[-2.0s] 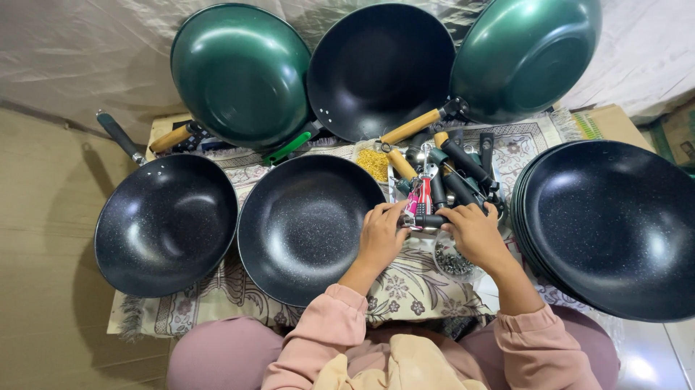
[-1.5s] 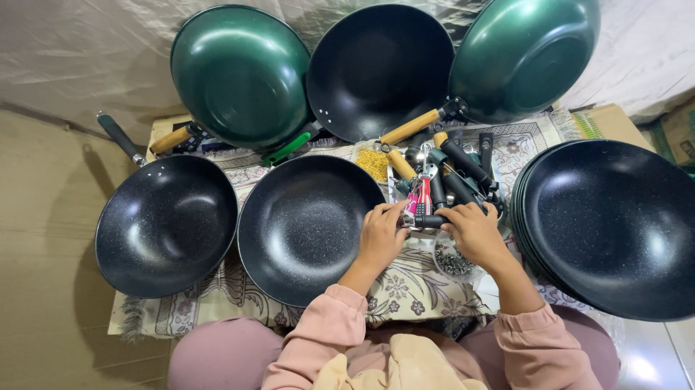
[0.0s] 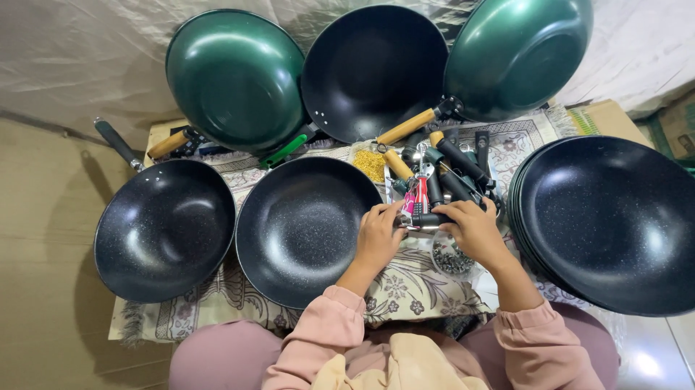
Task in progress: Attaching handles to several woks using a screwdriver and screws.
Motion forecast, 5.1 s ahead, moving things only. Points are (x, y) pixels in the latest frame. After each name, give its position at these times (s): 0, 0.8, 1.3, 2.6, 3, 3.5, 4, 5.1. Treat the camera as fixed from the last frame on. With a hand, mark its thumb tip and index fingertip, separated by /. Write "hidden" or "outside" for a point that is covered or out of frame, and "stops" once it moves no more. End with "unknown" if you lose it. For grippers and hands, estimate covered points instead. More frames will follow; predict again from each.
black handle grip: (431, 220) (427, 220) (426, 220) (441, 219) (444, 218) (445, 219) stops
dark green handle end cap: (433, 155) (433, 155) (433, 155) (433, 155) (433, 155) (433, 155) (433, 155) (471, 175)
left hand: (404, 232)/(403, 203) (402, 234)/(404, 204) (403, 232)/(406, 203) (415, 227)/(414, 212) (425, 230)/(424, 210) (425, 216)/(421, 201) (435, 164)/(433, 142) (428, 154)/(421, 141)
right hand: (438, 227)/(435, 210) (432, 224)/(428, 211) (432, 222)/(429, 212) (455, 232)/(458, 210) (452, 233)/(454, 210) (464, 193)/(462, 189) (468, 193)/(466, 178) (490, 174)/(479, 167)

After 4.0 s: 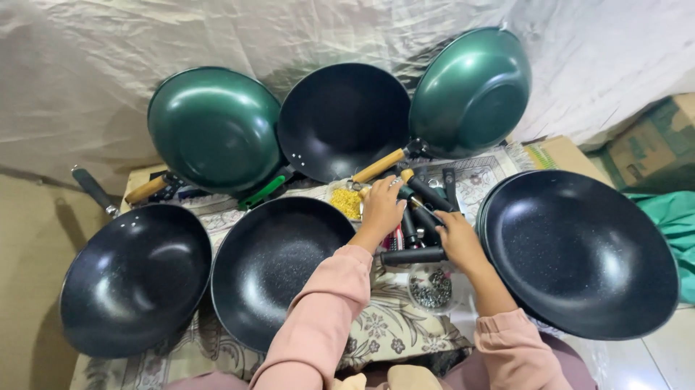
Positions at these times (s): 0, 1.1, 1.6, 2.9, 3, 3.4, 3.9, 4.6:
dark green handle end cap: (406, 193) (437, 211) (406, 227) (412, 237) (412, 238) (420, 235) (430, 230) (474, 215)
long metal eye bolt: (393, 186) (381, 193) (368, 226) (424, 226) (424, 229) (406, 240) (406, 235) (445, 213)
left hand: (405, 203)/(402, 182) (396, 195)/(389, 183) (411, 230)/(401, 210) (414, 250)/(409, 225) (413, 252)/(410, 227) (402, 256)/(402, 218) (400, 236)/(389, 212) (413, 274)/(412, 244)
right hand: (439, 228)/(436, 214) (455, 210)/(444, 204) (424, 229)/(414, 224) (431, 221)/(423, 219) (426, 226)/(421, 222) (439, 220)/(434, 219) (445, 220)/(440, 220) (493, 207)/(485, 208)

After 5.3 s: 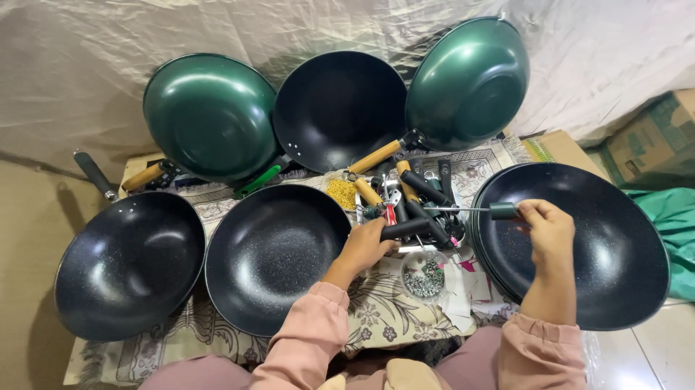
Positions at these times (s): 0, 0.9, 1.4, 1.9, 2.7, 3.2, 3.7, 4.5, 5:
dark green handle end cap: (502, 210) (481, 217) (440, 224) stops
long metal eye bolt: (469, 209) (457, 220) (456, 223) (456, 223) (456, 223) (455, 223) (455, 222) (456, 220) (457, 217)
left hand: (396, 244)/(384, 235) (397, 244)/(387, 230) (398, 243)/(388, 230) (396, 244)/(387, 230) (426, 248)/(421, 218) (444, 235)/(433, 215) (436, 236)/(426, 218) stops
right hand: (524, 205)/(519, 204) (503, 209)/(499, 213) (461, 215)/(459, 220) (461, 214)/(459, 218) (459, 217)/(460, 222) (459, 217)/(459, 222) (460, 216)/(460, 222) (454, 224)/(453, 215) (466, 216)/(458, 214)

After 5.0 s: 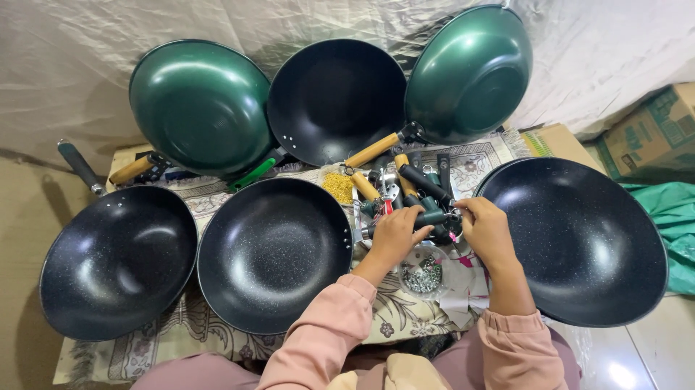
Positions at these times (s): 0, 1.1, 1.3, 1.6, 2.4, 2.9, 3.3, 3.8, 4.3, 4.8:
right hand: (464, 211)/(455, 209) (449, 212)/(453, 200) (450, 227)/(448, 209) (457, 215)/(449, 207) (452, 210)/(455, 207) (458, 211)/(450, 202) (452, 220)/(449, 215) (452, 208)/(453, 208) (457, 217)/(451, 210) (451, 214)/(453, 213)

